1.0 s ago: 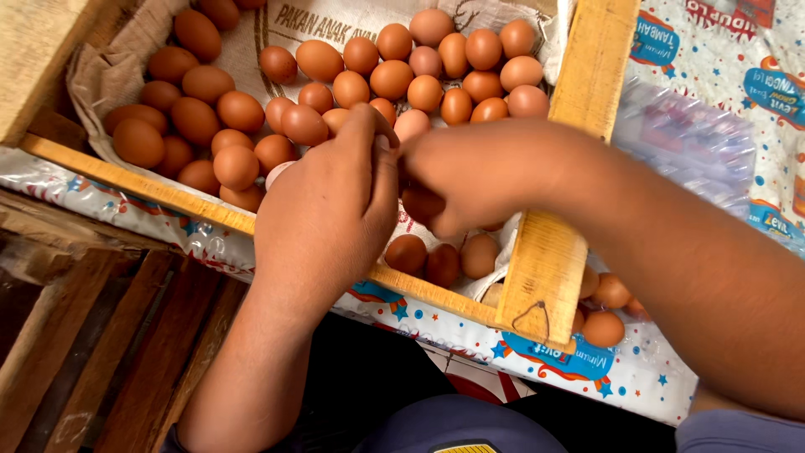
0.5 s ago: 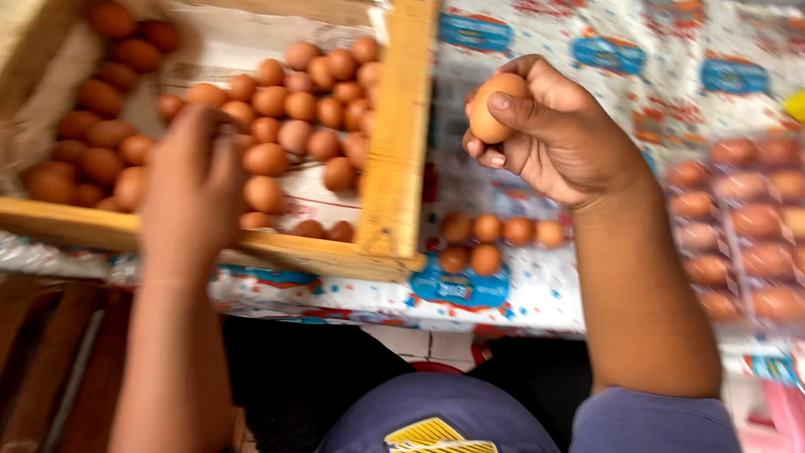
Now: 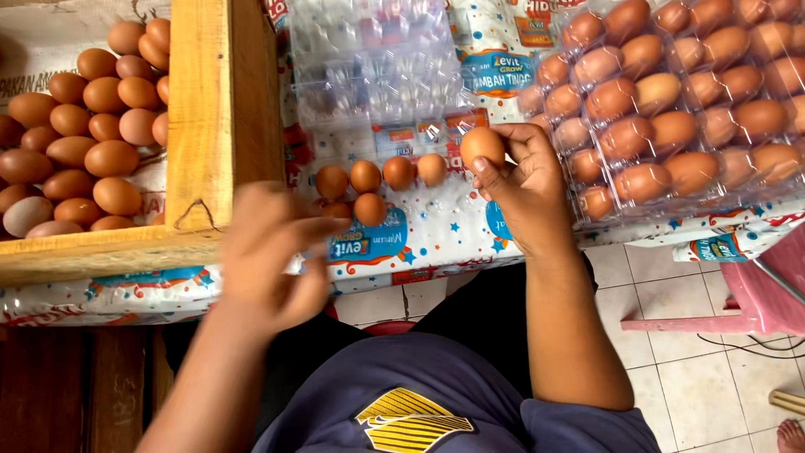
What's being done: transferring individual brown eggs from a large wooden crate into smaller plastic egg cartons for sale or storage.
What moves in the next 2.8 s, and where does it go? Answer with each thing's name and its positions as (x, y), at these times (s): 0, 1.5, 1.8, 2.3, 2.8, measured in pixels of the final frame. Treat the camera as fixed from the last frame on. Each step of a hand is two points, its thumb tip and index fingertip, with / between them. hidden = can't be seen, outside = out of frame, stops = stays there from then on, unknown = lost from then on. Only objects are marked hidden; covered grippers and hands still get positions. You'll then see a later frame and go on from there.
light brown egg: (482, 148) (464, 161) (440, 167) hidden hidden
left hand: (306, 229)/(330, 222) (366, 215)/(357, 192) (268, 276)/(268, 270) (81, 173)/(90, 208) (108, 185)/(110, 228)
right hand: (477, 162)/(496, 130) (484, 174)/(469, 136) (447, 167)/(424, 157) (52, 149)/(42, 150) (149, 172)/(173, 176)

